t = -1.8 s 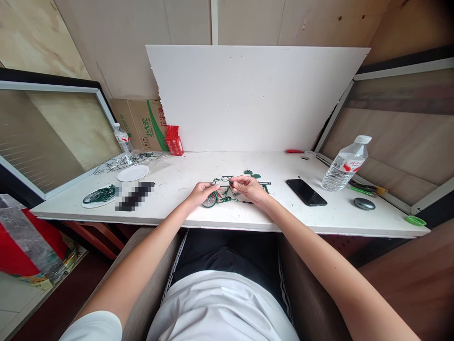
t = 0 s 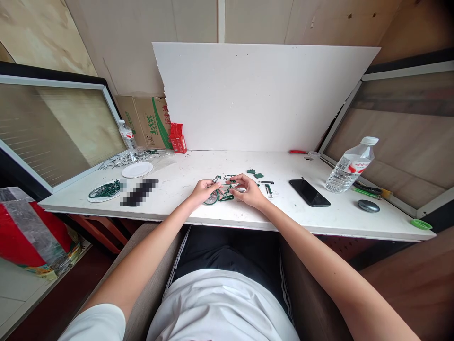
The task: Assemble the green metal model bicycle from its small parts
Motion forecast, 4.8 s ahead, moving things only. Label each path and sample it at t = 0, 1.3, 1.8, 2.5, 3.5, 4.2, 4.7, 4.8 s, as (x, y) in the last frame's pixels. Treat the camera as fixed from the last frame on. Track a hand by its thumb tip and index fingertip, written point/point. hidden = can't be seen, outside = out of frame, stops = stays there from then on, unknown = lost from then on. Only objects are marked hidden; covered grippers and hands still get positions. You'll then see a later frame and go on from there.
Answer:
right hand: (230, 191)/(231, 181) (233, 183)/(228, 181) (234, 182)/(230, 181) (232, 190)/(227, 180) (235, 183)/(227, 182) (236, 185)/(227, 182) (232, 189)/(226, 182) (230, 192)/(226, 182)

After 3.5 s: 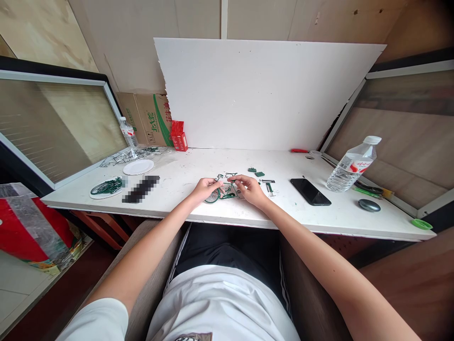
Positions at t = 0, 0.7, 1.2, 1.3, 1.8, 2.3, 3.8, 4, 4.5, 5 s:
green model bicycle frame with front wheel: (223, 188) (222, 187) (222, 188) (222, 188) (222, 189) (222, 189) (223, 187) (224, 184) (226, 177) (222, 178)
left hand: (225, 182)/(224, 188) (225, 181)/(224, 186) (224, 180)/(222, 187) (224, 180)/(223, 187) (225, 182)/(224, 187) (225, 183)/(225, 188) (223, 179)/(224, 184) (221, 176)/(223, 182) (220, 177)/(213, 176) (224, 184)/(221, 178)
right hand: (236, 181)/(228, 180) (237, 183)/(228, 180) (233, 187)/(227, 180) (231, 190)/(227, 180) (233, 190)/(228, 182) (234, 190)/(229, 181) (233, 185)/(231, 171) (233, 182)/(231, 189) (238, 175)/(235, 181) (230, 187)/(227, 188)

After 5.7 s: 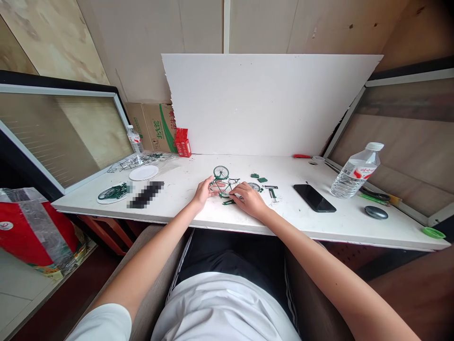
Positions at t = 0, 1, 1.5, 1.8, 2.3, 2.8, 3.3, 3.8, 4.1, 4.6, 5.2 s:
green model bicycle frame with front wheel: (223, 183) (224, 183) (221, 182) (218, 180) (216, 180) (216, 180) (213, 179) (213, 180) (215, 181) (213, 181) (201, 185)
small thin black screwdriver: (233, 194) (234, 193) (237, 195) (239, 196) (243, 199) (247, 202) (251, 205) stops
small model crank with metal axle: hidden hidden hidden hidden hidden hidden hidden hidden hidden (235, 173) (243, 180)
left hand: (214, 175)/(220, 182) (223, 182)/(222, 181) (220, 181)/(219, 182) (217, 178)/(215, 179) (216, 178)/(213, 180) (217, 178)/(213, 180) (215, 181)/(210, 180) (215, 182)/(210, 180) (214, 185)/(211, 180) (213, 183)/(210, 180) (200, 185)/(195, 185)
right hand: (231, 196)/(229, 195) (235, 194)/(230, 193) (240, 191)/(233, 184) (237, 195)/(234, 190) (227, 205)/(227, 203) (230, 197)/(230, 200) (257, 184)/(252, 183) (245, 185)/(240, 175) (241, 180)/(235, 172) (242, 174)/(238, 171) (244, 181)/(245, 175)

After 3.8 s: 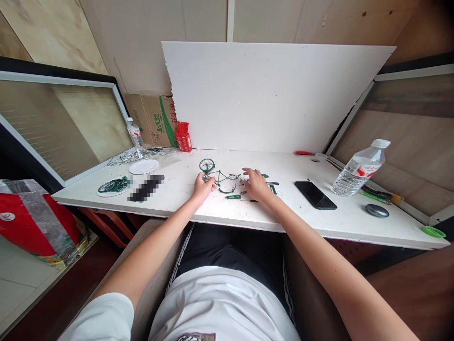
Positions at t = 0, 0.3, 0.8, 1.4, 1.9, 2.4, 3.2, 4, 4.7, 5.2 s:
green model bicycle frame with front wheel: (214, 175) (216, 176) (214, 176) (202, 180) (197, 179) stops
curved green model fender: (226, 191) (226, 191) (226, 191) (226, 191) (226, 191) (227, 192) (237, 184) (239, 180) (239, 180) hidden
small model crank with metal axle: hidden hidden (236, 169) (244, 175) (234, 182) (223, 180) (221, 181) (223, 184) (226, 185) (234, 183)
left hand: (216, 177)/(211, 175) (215, 180)/(212, 175) (214, 178)/(211, 175) (201, 181)/(196, 180) (229, 186)/(230, 182) (224, 177)/(222, 180) (221, 176)/(221, 181) (223, 178)/(222, 184) (226, 180)/(226, 185) (235, 185)/(235, 190)
right hand: (247, 181)/(242, 171) (242, 175)/(236, 168) (243, 170)/(239, 167) (245, 177)/(246, 170) (237, 181)/(239, 175) (239, 189)/(232, 188) (239, 186)/(234, 184) (237, 189)/(236, 192) (240, 184)/(238, 189) (236, 179)/(235, 182)

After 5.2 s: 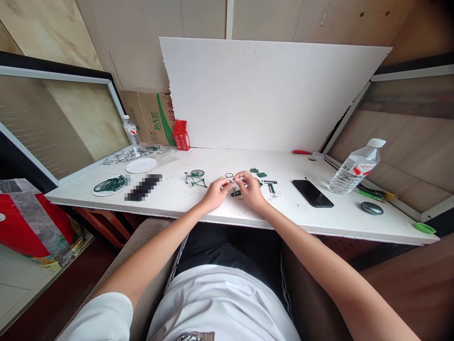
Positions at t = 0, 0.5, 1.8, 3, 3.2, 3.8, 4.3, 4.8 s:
right hand: (235, 177)/(234, 181) (233, 179)/(232, 183) (232, 180)/(232, 185) (232, 181)/(231, 185) (232, 182)/(232, 186) (233, 181)/(232, 184) (239, 176)/(238, 177) (252, 201)/(251, 200)

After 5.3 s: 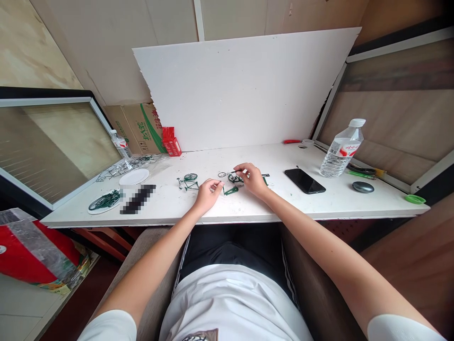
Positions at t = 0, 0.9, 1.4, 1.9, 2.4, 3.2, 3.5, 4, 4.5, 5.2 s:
small thin black screwdriver: (237, 172) (234, 175) (233, 176) stops
right hand: (238, 170)/(234, 170) (235, 174)/(232, 177) (234, 175)/(232, 178) (231, 175)/(235, 184) (231, 177)/(235, 184) (231, 177)/(234, 181) (231, 177)/(234, 184) (231, 178)/(237, 186) (230, 178)/(236, 187) (230, 183)/(235, 181)

